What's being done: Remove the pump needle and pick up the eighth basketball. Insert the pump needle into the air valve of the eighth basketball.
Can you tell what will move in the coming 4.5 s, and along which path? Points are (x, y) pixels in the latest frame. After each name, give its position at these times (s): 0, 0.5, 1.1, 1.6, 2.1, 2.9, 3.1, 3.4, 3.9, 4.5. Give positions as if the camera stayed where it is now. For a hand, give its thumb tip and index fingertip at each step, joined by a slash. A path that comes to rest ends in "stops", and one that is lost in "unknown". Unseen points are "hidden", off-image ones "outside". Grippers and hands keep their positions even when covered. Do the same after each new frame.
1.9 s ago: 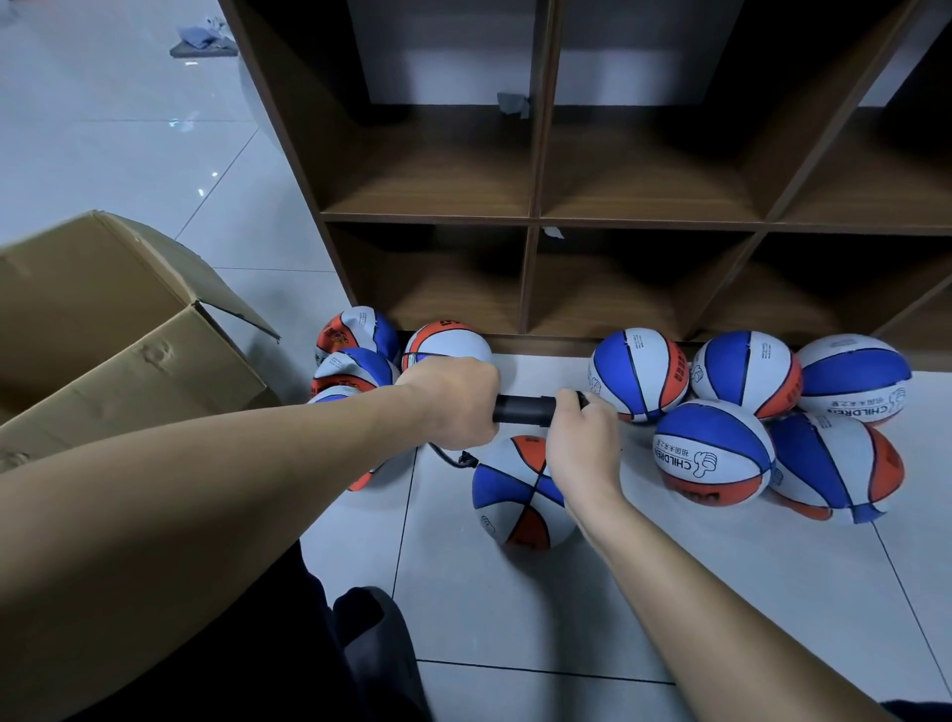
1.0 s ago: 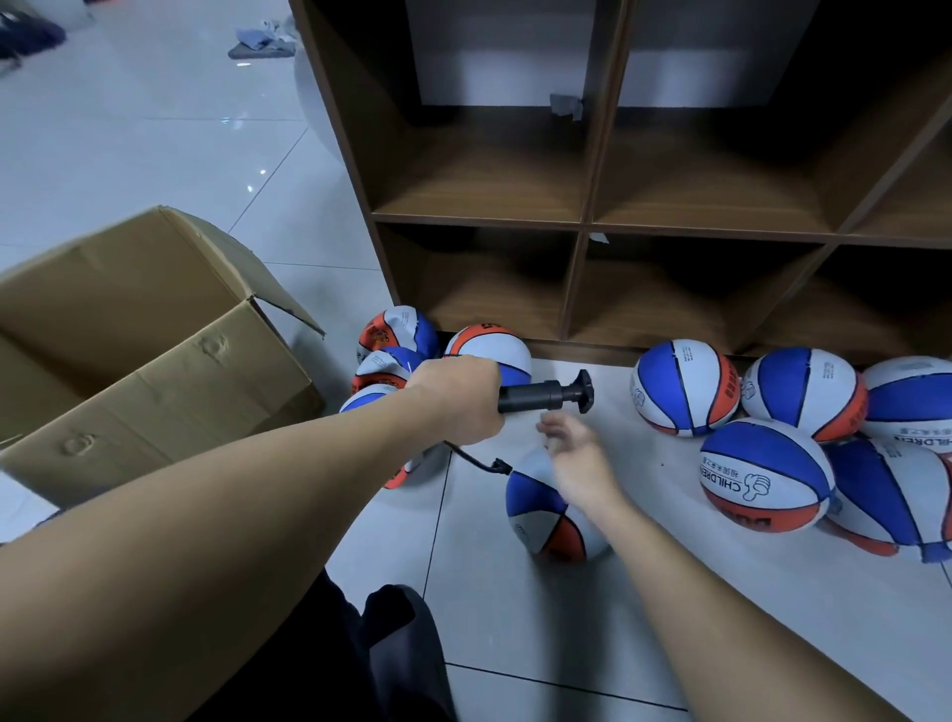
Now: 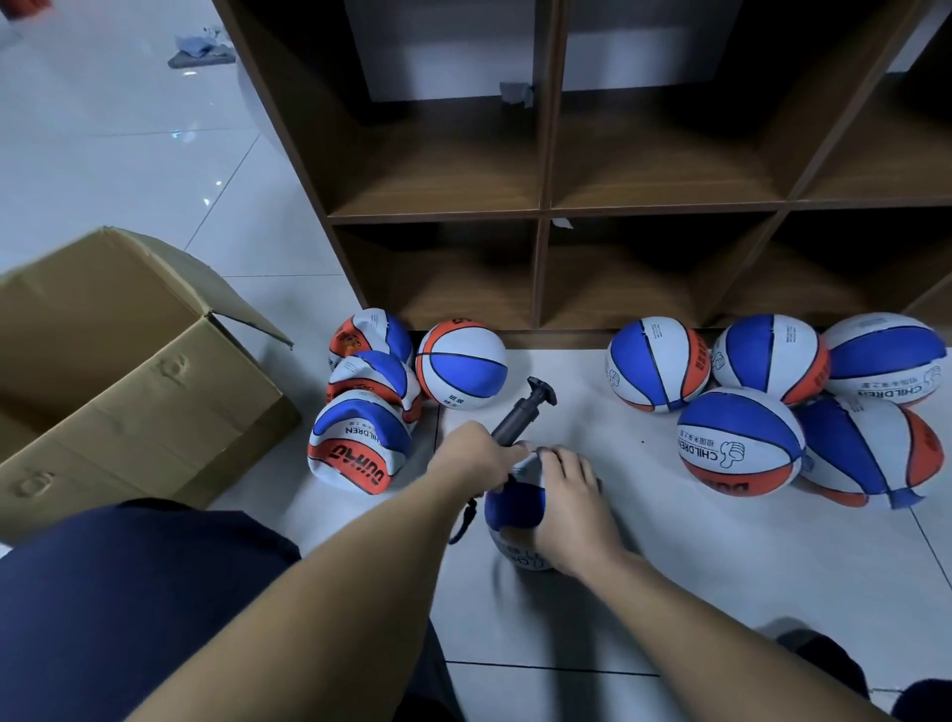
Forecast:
black hand pump with hose: (503, 433) (494, 458) (523, 457) (523, 409) (433, 332) (327, 337) (296, 338) (268, 343) (310, 325) (481, 293)
blue, white and red basketball: (541, 511) (543, 516) (554, 519) (551, 511) (556, 395) (558, 360) stops
blue, white and red basketball: (359, 442) (359, 442) (359, 442) (359, 442) (359, 442) (359, 442) (359, 442) (347, 442) (361, 445) (539, 427)
left hand: (530, 446)/(497, 469) (513, 475)/(490, 492) (533, 481)/(520, 483) (525, 438)/(510, 436) (436, 368)/(421, 375) (328, 367)/(314, 368) (297, 372)/(288, 381) (274, 378)/(259, 388) (314, 361)/(299, 369) (494, 340)/(477, 340)
right hand: (503, 525)/(537, 455) (509, 526)/(541, 461) (504, 553)/(549, 454) (511, 553)/(548, 455) (523, 432)/(554, 351) (475, 393)/(480, 358) (374, 427)/(382, 392) (349, 439)/(381, 407) (340, 455)/(370, 417) (509, 411)/(551, 399)

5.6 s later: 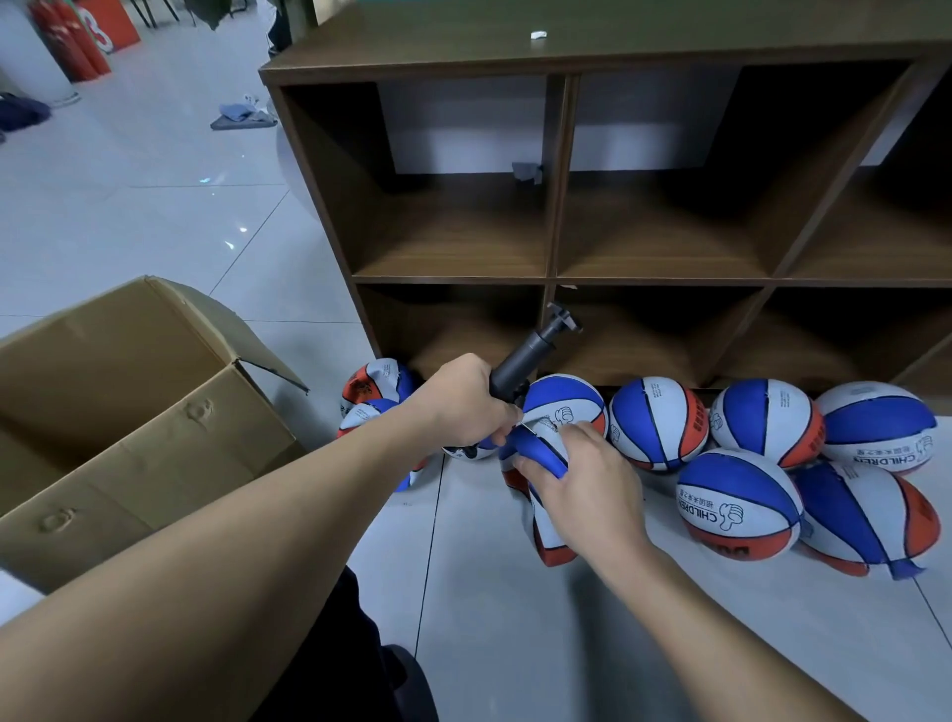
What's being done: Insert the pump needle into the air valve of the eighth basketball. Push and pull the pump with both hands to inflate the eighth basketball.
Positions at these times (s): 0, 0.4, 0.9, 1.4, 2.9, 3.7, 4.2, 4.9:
black hand pump with hose: (506, 377) (496, 371) (504, 380) (517, 411) (501, 415) (507, 434) (498, 435) (503, 445)
blue, white and red basketball: (546, 487) (546, 481) (551, 485) (560, 493) (565, 508) (558, 512) (548, 511) (523, 546)
left hand: (510, 413)/(502, 416) (507, 415)/(495, 411) (509, 418)/(502, 410) (527, 433)/(517, 430) (517, 442)/(511, 434) (516, 459)/(509, 457) (506, 459)/(504, 450) (503, 464)/(482, 460)
right hand: (521, 454)/(561, 463) (516, 450)/(557, 455) (513, 453)/(556, 458) (516, 458)/(556, 465) (528, 473)/(566, 472) (512, 472)/(526, 454) (517, 512)/(548, 494) (572, 405)/(553, 444)

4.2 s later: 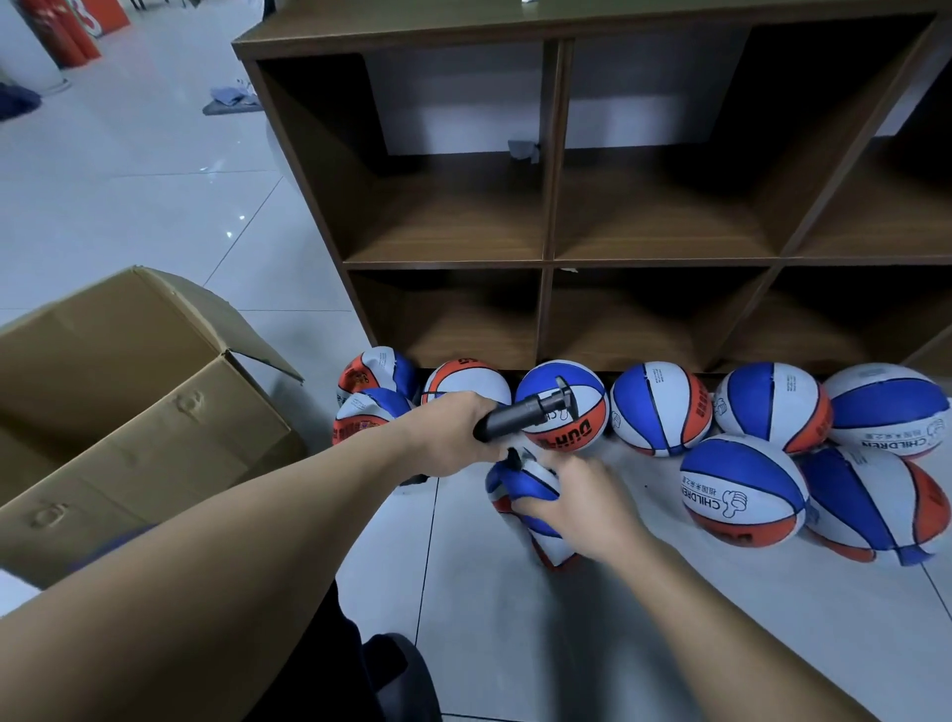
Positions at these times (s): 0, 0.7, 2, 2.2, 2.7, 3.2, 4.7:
black hand pump with hose: (494, 424) (499, 434) (499, 453) stops
blue, white and red basketball: (541, 506) (511, 545) stops
left hand: (503, 449)/(500, 440) (500, 453)/(478, 450) (505, 461)/(476, 459) (503, 460)/(479, 460) (512, 466)/(488, 463) (501, 456)/(479, 453) (508, 459)/(487, 458)
right hand: (515, 502)/(546, 484) (570, 392)/(551, 433) (610, 443)/(614, 457) (588, 443)/(590, 460) (579, 443)/(582, 462) (619, 446)/(624, 462) (610, 437)/(611, 455)

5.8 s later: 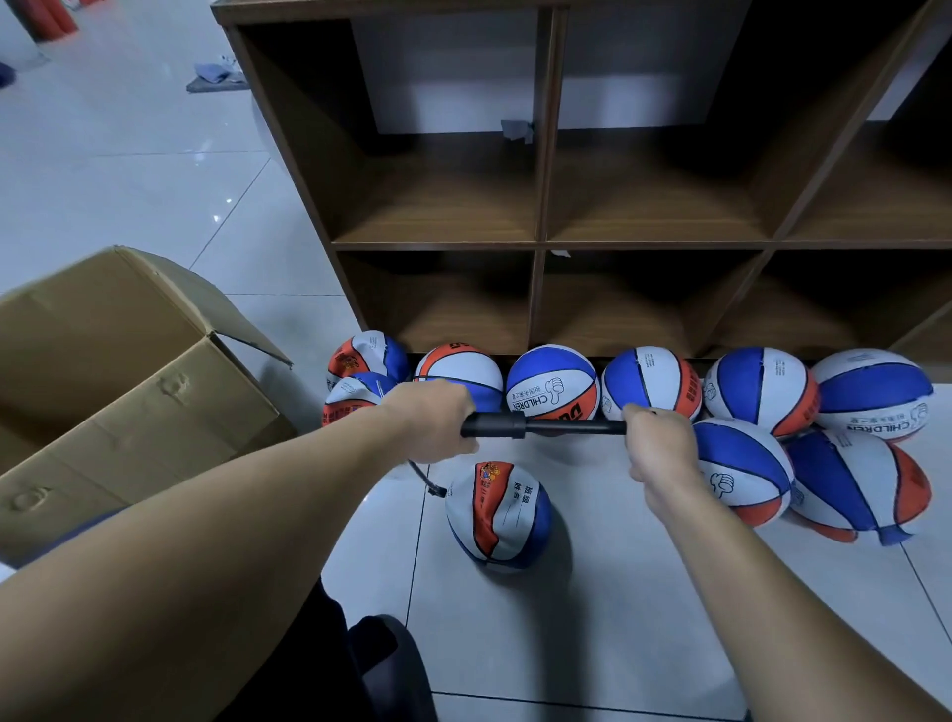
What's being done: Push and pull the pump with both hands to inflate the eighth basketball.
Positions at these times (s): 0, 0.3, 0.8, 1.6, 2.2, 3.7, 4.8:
black hand pump with hose: (476, 424) (484, 428) (506, 435) (482, 428) (498, 439) (499, 441) (487, 433)
left hand: (476, 438)/(453, 433) (485, 438)/(463, 434) (507, 443)/(485, 440) (482, 448)/(462, 440) (499, 449)/(481, 440) (501, 451)/(482, 441) (489, 449)/(463, 438)
right hand: (625, 422)/(648, 429) (616, 420)/(628, 438) (590, 417)/(591, 440) (632, 418)/(654, 426) (579, 426)/(582, 445) (573, 433)/(576, 447) (593, 432)/(593, 446)

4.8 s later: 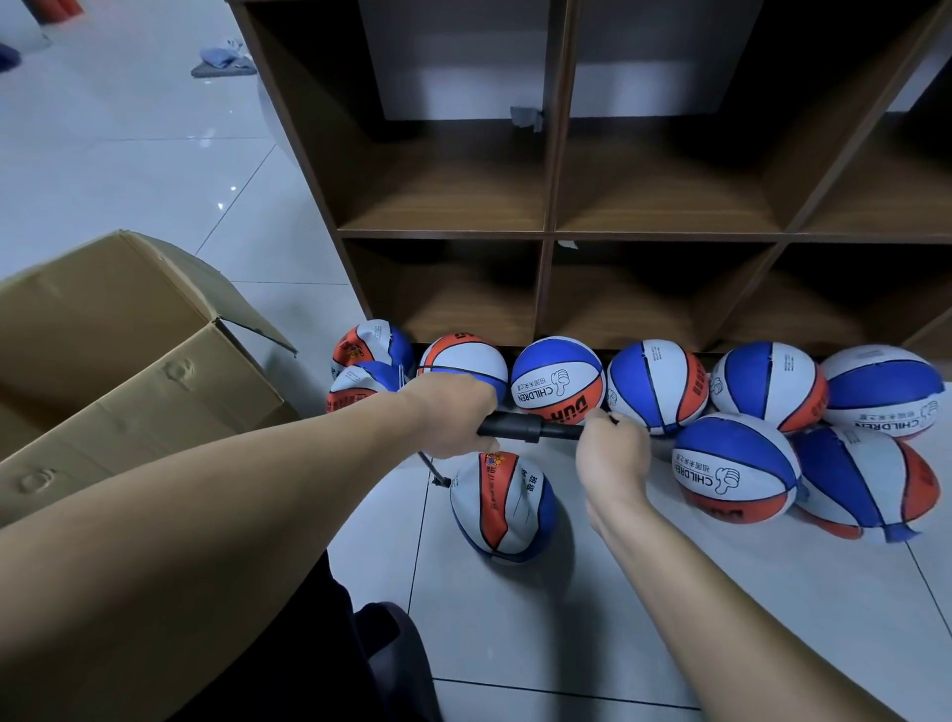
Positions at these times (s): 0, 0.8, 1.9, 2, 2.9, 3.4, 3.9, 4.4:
black hand pump with hose: (492, 423) (499, 420) (509, 435) (510, 432) (508, 427) (509, 419) (499, 414) (512, 427)
left hand: (494, 439)/(469, 428) (499, 438)/(480, 430) (510, 450)/(487, 437) (512, 450)/(489, 438) (511, 438)/(491, 432) (508, 436)/(491, 428) (504, 427)/(481, 422) (516, 439)/(501, 432)
right hand: (600, 424)/(600, 438) (588, 411)/(595, 425) (570, 427)/(568, 441) (569, 423)/(574, 436) (590, 417)/(582, 432) (582, 407)/(592, 422) (628, 410)/(637, 423) (583, 412)/(581, 436)

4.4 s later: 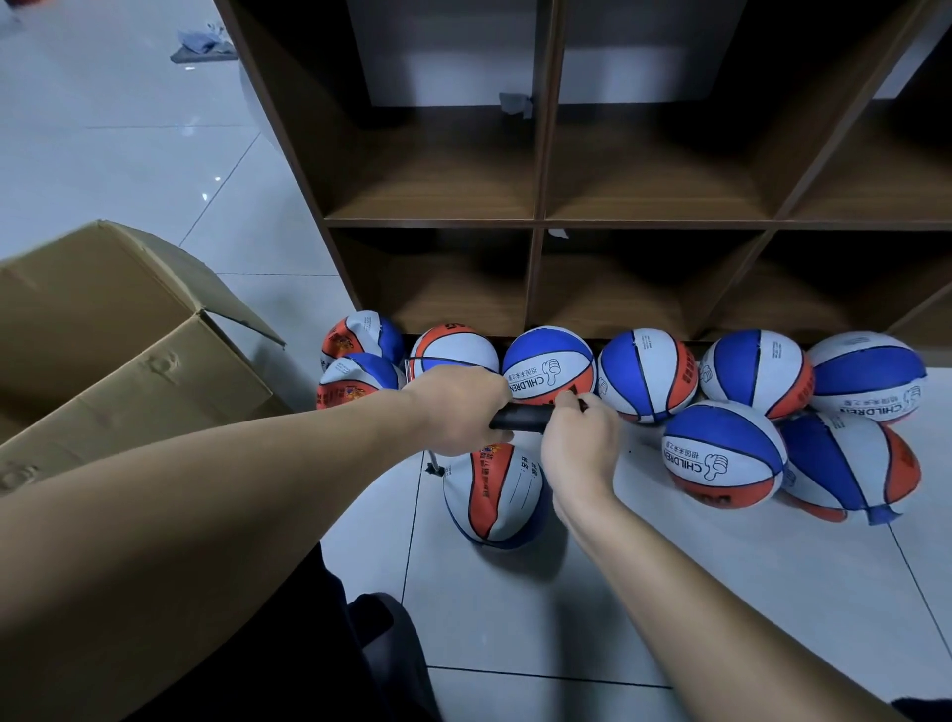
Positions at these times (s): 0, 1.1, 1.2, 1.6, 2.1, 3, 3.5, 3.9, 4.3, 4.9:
black hand pump with hose: (503, 417) (489, 418) (493, 420) (495, 419) (471, 408) (497, 414) (467, 406) (496, 417) (504, 414) (470, 407)
left hand: (507, 428)/(491, 422) (492, 431)/(478, 427) (499, 432)/(483, 427) (497, 435)/(481, 426) (472, 429)/(450, 418) (506, 428)/(483, 422) (467, 428)/(442, 417) (498, 425)/(480, 424) (508, 425)/(493, 418) (472, 425)/(447, 415)
right hand: (573, 401)/(571, 425) (591, 406)/(585, 426) (585, 405)/(578, 426) (558, 404)/(561, 427) (624, 389)/(642, 409) (567, 385)/(565, 420) (620, 399)/(642, 414) (597, 401)/(588, 426) (573, 389)/(566, 420) (619, 402)/(643, 415)

